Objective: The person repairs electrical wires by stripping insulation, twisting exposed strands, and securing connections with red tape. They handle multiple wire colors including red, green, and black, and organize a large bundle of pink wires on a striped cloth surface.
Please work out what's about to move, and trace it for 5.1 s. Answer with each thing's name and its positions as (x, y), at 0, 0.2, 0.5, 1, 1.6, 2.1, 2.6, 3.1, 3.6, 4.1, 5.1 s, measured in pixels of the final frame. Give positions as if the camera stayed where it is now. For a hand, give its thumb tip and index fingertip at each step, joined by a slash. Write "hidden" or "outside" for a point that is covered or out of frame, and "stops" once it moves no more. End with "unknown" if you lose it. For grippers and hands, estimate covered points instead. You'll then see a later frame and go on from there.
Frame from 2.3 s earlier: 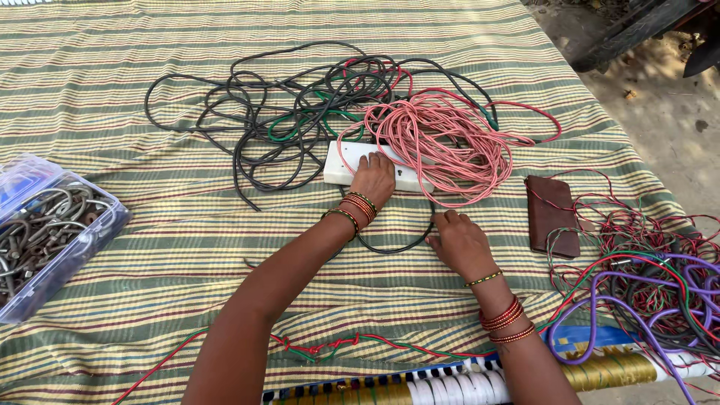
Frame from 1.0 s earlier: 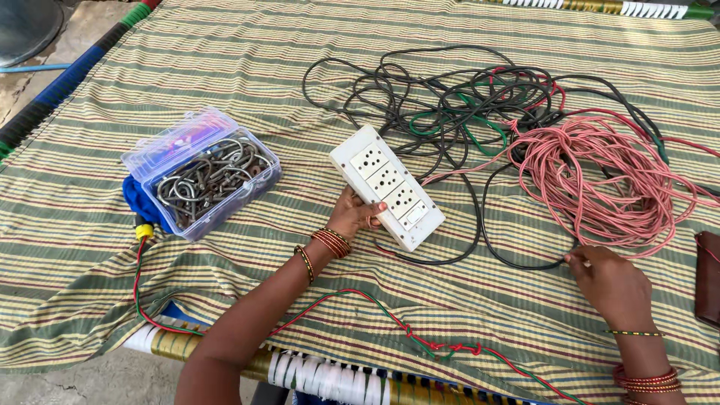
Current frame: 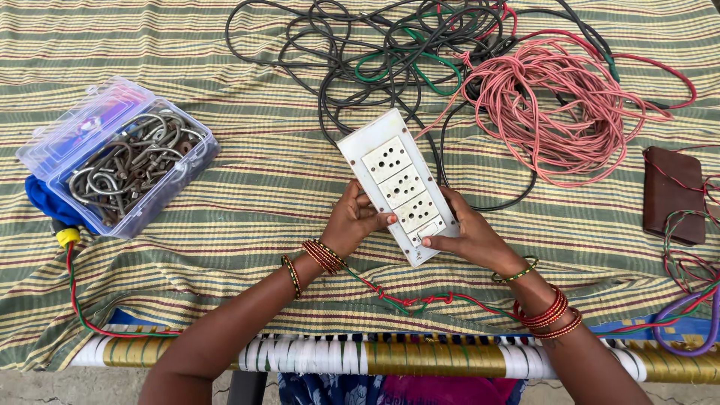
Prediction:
white power strip: (398, 187) (397, 189) (399, 191) (397, 192) (389, 198) (395, 233) (277, 123) (243, 109) stops
bundle of pink wire: (551, 110) (551, 110) (551, 110) (551, 110) (551, 110) (551, 110) (551, 110) (551, 110) (534, 102) (576, 55) (447, 169)
left hand: (392, 218)/(381, 181) (392, 219)/(380, 184) (391, 220)/(380, 181) (389, 223)/(377, 182) (352, 193)/(309, 133) (346, 250)/(387, 199) (293, 171)/(237, 112) (290, 167)/(260, 119) (329, 196)/(330, 178) (332, 191)/(331, 176) (326, 217)/(322, 211)
right hand: (423, 240)/(434, 188) (421, 241)/(434, 190) (435, 235)/(435, 190) (420, 247)/(433, 187) (416, 253)/(427, 191) (426, 267)/(419, 211) (470, 213)/(479, 176) (532, 175)/(568, 127) (513, 125)/(535, 114) (647, 67)/(687, 26) (497, 226)/(474, 202)

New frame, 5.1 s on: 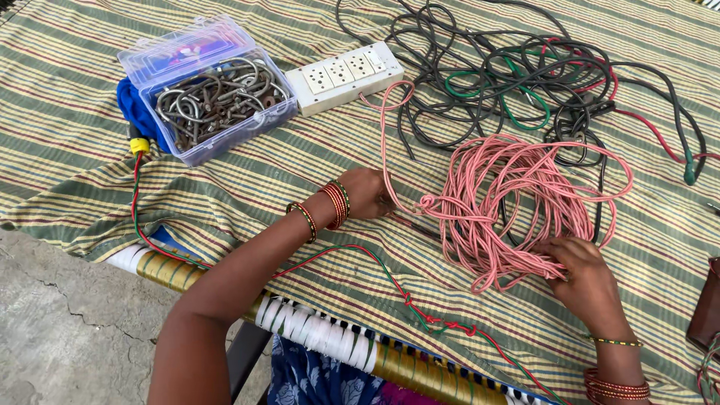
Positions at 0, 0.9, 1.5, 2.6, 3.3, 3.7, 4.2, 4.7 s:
bundle of pink wire: (520, 208) (546, 216) (550, 212) (553, 218) (562, 221) (550, 217) (531, 208) (519, 203)
left hand: (389, 210)/(387, 203) (424, 209)/(425, 202) (438, 233)/(442, 227) (426, 224)/(437, 216) (427, 228)/(453, 213) (430, 232)/(441, 223) (432, 233)/(438, 225) (421, 238)/(429, 229)
right hand: (554, 280)/(540, 249) (501, 264)/(514, 228) (468, 258)/(481, 232) (476, 257)/(486, 227) (478, 256)/(489, 227) (469, 253)/(481, 228) (453, 251)/(462, 225) (447, 250)/(454, 229)

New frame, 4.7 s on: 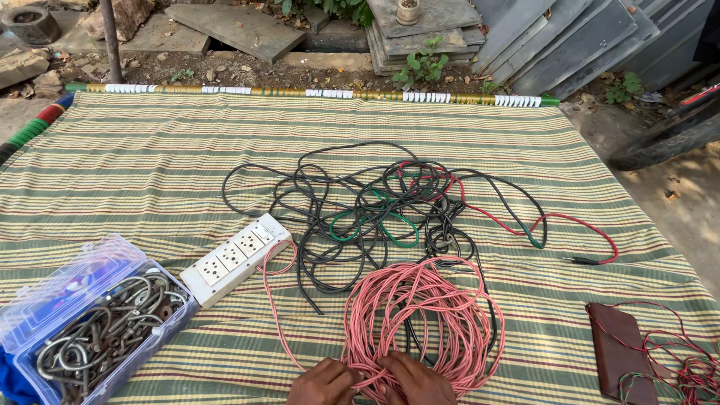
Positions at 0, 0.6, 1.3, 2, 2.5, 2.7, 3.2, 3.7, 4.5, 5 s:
bundle of pink wire: (420, 326) (421, 324) (418, 326) (428, 332) (441, 339) (442, 337) (433, 342) (433, 337) stops
left hand: (353, 388)/(356, 375) (367, 394)/(356, 384) (347, 391)/(351, 344) (369, 372)/(364, 345) (380, 400)/(378, 367) outside/(368, 393) outside/(360, 399) (377, 388)/(370, 365) (373, 379)/(365, 365) (373, 379)/(365, 365)
right hand: (383, 387)/(383, 359) (385, 385)/(384, 359) (392, 382)/(390, 359) outside/(439, 370) outside/(442, 381) outside/(437, 382) outside/(419, 378) (418, 398)/(422, 361) (409, 400)/(417, 359) (408, 398)/(416, 360)

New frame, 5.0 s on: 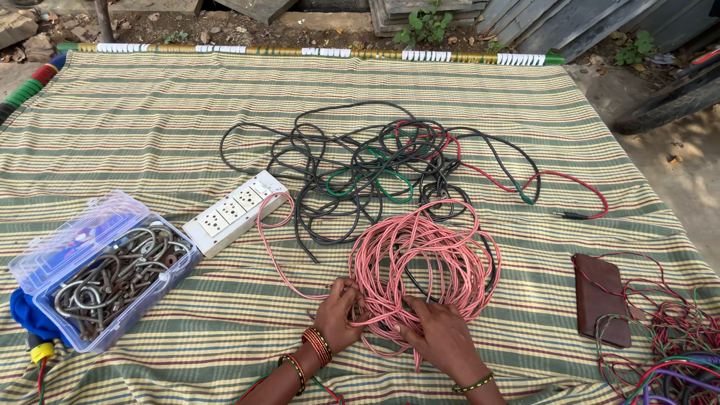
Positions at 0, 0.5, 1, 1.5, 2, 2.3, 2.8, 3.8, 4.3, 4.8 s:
left hand: (368, 315)/(360, 303) (369, 314)/(362, 302) (370, 315)/(362, 302) (370, 314)/(362, 301) (370, 312)/(362, 300) (370, 313)/(363, 301) (371, 314)/(362, 300) (369, 316)/(361, 304) (369, 315)/(360, 302) (369, 314)/(360, 281)
right hand: (399, 329)/(407, 297) (401, 328)/(409, 297) (401, 327)/(407, 297) (401, 326)/(409, 296) (401, 325)/(409, 296) (401, 325)/(410, 297) (407, 345)/(407, 292) (400, 342)/(408, 299) (391, 350)/(399, 293) (413, 323)/(420, 281)

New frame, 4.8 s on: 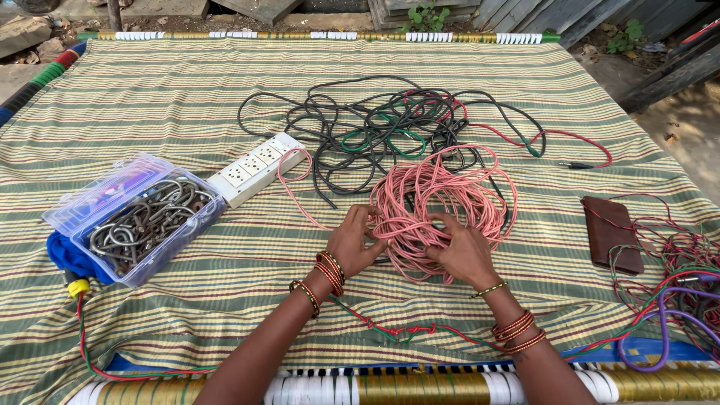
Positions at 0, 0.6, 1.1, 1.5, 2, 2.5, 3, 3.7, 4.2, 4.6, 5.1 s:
bundle of pink wire: (439, 211) (488, 214) (593, 179) (592, 198) (578, 194) (590, 200) (585, 196) (576, 164) (514, 173) (551, 166) (583, 171)
left hand: (387, 243)/(377, 215) (397, 244)/(389, 218) (309, 211)/(297, 202) (402, 257)/(387, 218) (411, 289)/(419, 253) (304, 46)/(306, 17) (527, 214)/(527, 158) (343, 126)/(333, 101) (436, 192)/(430, 184) (446, 258)/(450, 216) (422, 237)/(426, 228)
right hand: (428, 251)/(433, 214) (568, 196)/(580, 183) (650, 190)/(638, 174) (636, 218)/(624, 211) (633, 209)/(617, 203) (631, 213)/(622, 208) (620, 208)/(612, 208) (551, 203)/(580, 193) (510, 208)/(528, 187) (562, 197)/(591, 185) (615, 197)/(643, 191)

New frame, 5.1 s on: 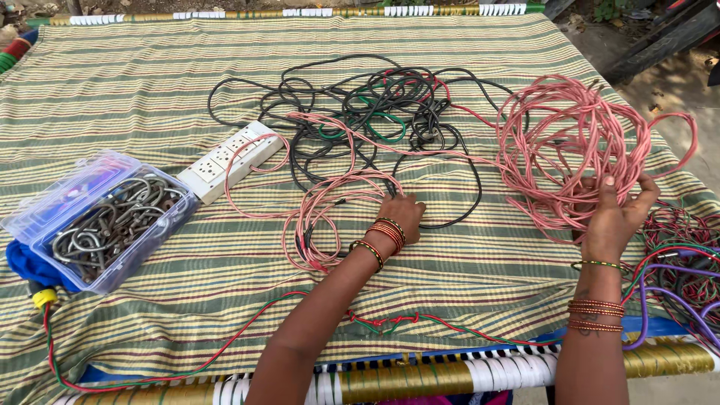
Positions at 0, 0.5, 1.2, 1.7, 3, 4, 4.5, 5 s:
bundle of pink wire: (574, 152) (612, 167) (451, 188) (441, 201) (495, 182) (471, 175) (472, 177) (480, 175)
tangled black cable: (343, 118) (335, 124) (327, 130) (332, 125) stops
left hand: (411, 226)/(415, 217) (190, 116)/(202, 116) (240, 161)/(234, 130) (288, 152)/(279, 128) (403, 172)/(402, 162) (274, 98)/(282, 89) (186, 148)/(132, 134) (420, 206)/(434, 184)
right hand: (606, 179)/(635, 171) (687, 195)/(686, 191) (435, 235)/(440, 197) (466, 202)/(465, 193) (566, 187)/(554, 192) (519, 198)/(523, 198) (505, 202)/(511, 209) (479, 206)/(484, 225)

